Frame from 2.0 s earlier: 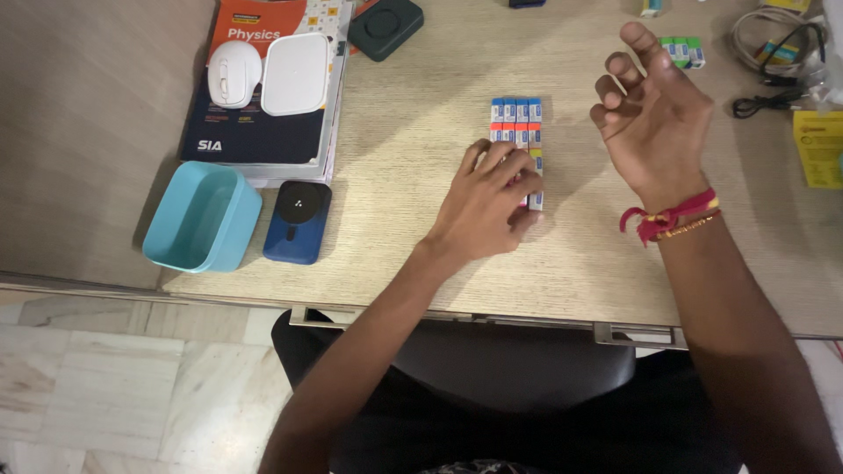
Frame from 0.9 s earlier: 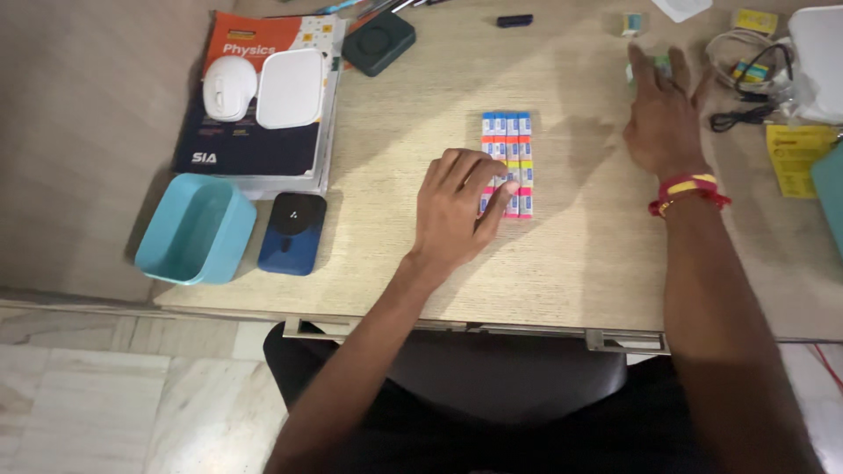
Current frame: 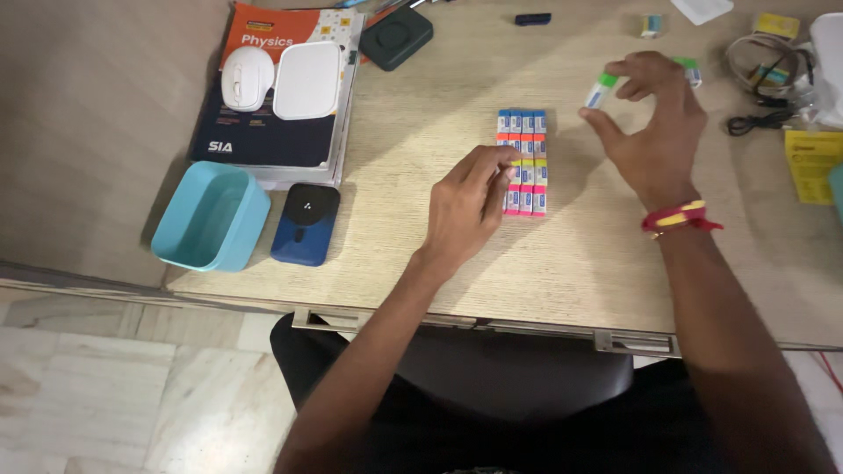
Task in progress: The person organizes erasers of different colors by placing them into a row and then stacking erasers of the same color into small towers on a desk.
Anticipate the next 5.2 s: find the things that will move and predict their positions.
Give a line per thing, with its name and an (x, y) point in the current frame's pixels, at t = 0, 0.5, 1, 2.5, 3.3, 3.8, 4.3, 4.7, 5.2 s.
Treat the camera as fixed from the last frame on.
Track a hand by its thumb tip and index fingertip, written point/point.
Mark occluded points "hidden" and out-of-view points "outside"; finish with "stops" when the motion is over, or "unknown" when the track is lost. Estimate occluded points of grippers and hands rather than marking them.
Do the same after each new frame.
green-capped eraser: (601, 90) (522, 156) (503, 151) (496, 225) stops
green-capped eraser: (664, 73) (664, 73) (664, 73) (664, 73) (664, 73) (638, 83) (537, 118) (529, 115) (527, 238)
left hand: (507, 169)/(513, 157) (518, 169)/(504, 161) (508, 160)/(511, 125) (493, 243)/(491, 224) (503, 232)/(492, 204) (497, 219)/(494, 200) (540, 131)/(526, 109) (527, 126)/(520, 86) (524, 251)/(523, 227)
right hand: (581, 111)/(627, 71) (518, 168)/(540, 129) (569, 121)/(612, 65) (565, 139)/(583, 109) (667, 102)/(684, 49) (639, 105)/(659, 56) (535, 135)/(564, 89) (532, 148)/(589, 81) (559, 123)/(600, 73)

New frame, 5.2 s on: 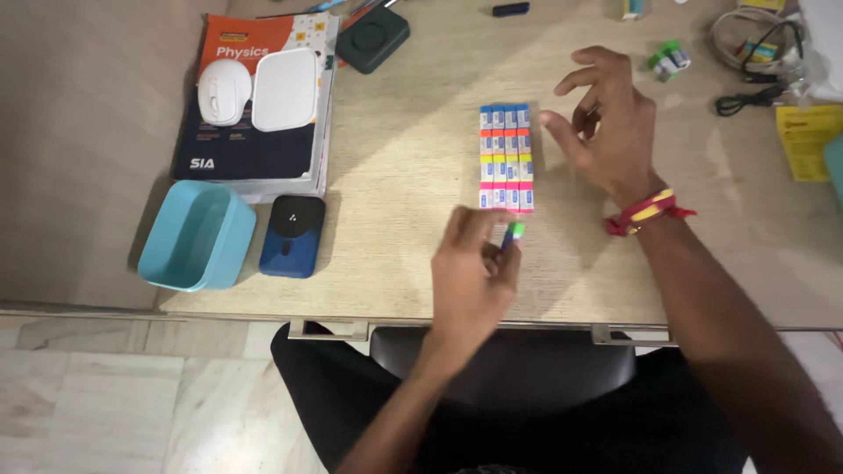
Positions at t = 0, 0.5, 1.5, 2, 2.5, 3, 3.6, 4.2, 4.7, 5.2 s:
green-capped eraser: (663, 65) (663, 65) (663, 65) (663, 65) (663, 65) (663, 65) (663, 65) (670, 62) (614, 48) (537, 108)
left hand: (512, 248)/(511, 223) (508, 265)/(497, 240) (512, 279)/(488, 248) (519, 268)/(493, 242) (508, 262)/(514, 234) (496, 252)/(508, 233) (494, 246)/(501, 226) (499, 242)/(507, 221) (525, 133)/(530, 92) (537, 134)/(536, 85)
right hand: (543, 115)/(580, 62) (549, 114)/(579, 68) (548, 110)/(582, 60) (548, 110)/(580, 58) (547, 110)/(579, 57) (546, 110)/(579, 57) (547, 110)/(576, 57) (666, 85)/(677, 56) (622, 67)/(617, 64) (548, 130)/(551, 109)

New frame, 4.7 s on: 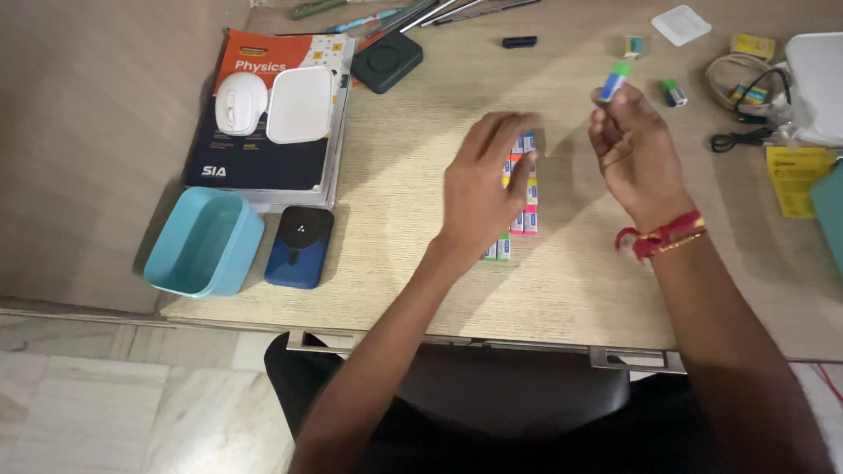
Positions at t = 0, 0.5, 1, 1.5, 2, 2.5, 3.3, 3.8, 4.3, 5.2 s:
green-capped eraser: (614, 82) (543, 135) (530, 245) (519, 250) (520, 245) stops
green-capped eraser: (673, 92) (673, 92) (673, 92) (673, 92) (673, 92) (676, 90) (573, 133) (552, 146) (536, 150) (537, 263)
left hand: (529, 157)/(536, 119) (540, 158)/(541, 113) (527, 265)/(534, 225) (515, 270)/(518, 255) (516, 265)/(516, 252) (525, 266)/(521, 236) (538, 187)/(535, 125) (547, 175)/(549, 126) (549, 180)/(535, 131) (536, 287)/(534, 249)
right hand: (620, 99)/(615, 95) (550, 155)/(553, 135) (601, 97)/(577, 115) (592, 104)/(567, 121) (594, 100)/(567, 122) (664, 110)/(674, 70) (573, 141)/(571, 113) (536, 168)/(560, 130) (697, 71)/(646, 96) (664, 76)/(634, 98)

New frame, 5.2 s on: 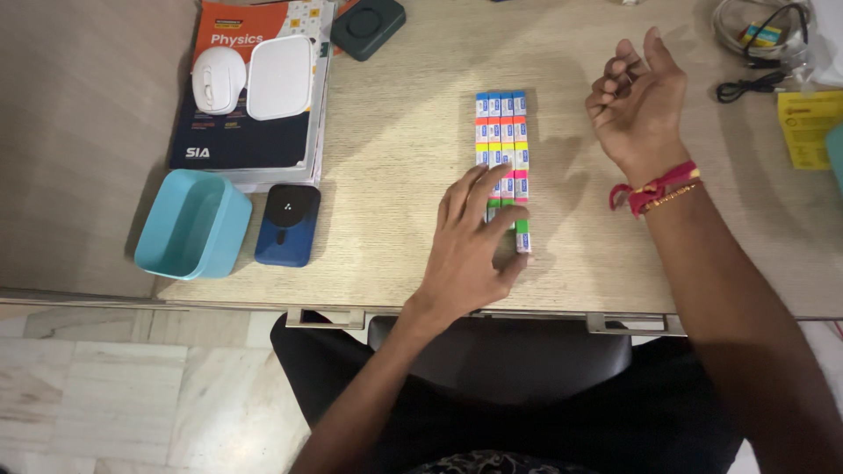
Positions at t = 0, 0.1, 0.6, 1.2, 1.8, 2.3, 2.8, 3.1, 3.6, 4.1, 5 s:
green-capped eraser: (523, 236) (523, 235) (520, 218) stops
light blue plastic container: (194, 224) (194, 224) (194, 224) (194, 224) (194, 224) (176, 225) (420, 163) (548, 168) (587, 161) (572, 149) (600, 126)
left hand: (524, 259)/(520, 221) (526, 258)/(519, 232) (522, 239)/(516, 220) (531, 242)/(522, 205) (263, 222)/(224, 217) (209, 248)/(195, 243) (397, 226)/(422, 209) (494, 224)/(514, 219) (532, 203)/(545, 197) (506, 182)/(526, 169) (500, 78)/(499, 73)
right hand: (657, 29)/(625, 54) (655, 30)/(625, 55) (651, 32)/(624, 57) (623, 42)/(615, 53) (530, 107)/(536, 101) (529, 104)/(537, 99) (564, 82)/(567, 80) (585, 63)/(595, 65) (599, 54)/(609, 59) (601, 69)/(605, 73) (605, 81)/(600, 64)

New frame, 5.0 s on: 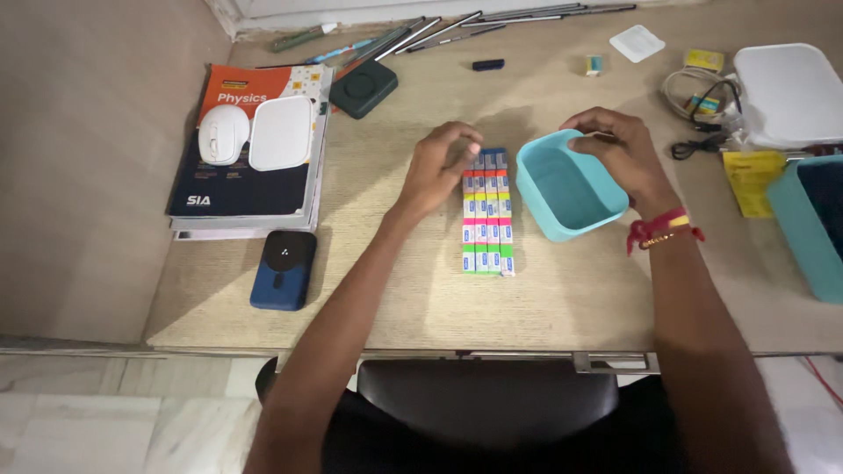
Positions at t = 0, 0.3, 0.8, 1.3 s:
light blue plastic container: (572, 184) (573, 167) (567, 158) (575, 164)
left hand: (482, 143)/(481, 139) (460, 129)/(471, 131) (465, 137)/(466, 133) (462, 143)/(464, 130)
right hand: (573, 146)/(568, 131) (594, 131)/(593, 120) (601, 118)/(598, 109) (596, 119)/(592, 111)

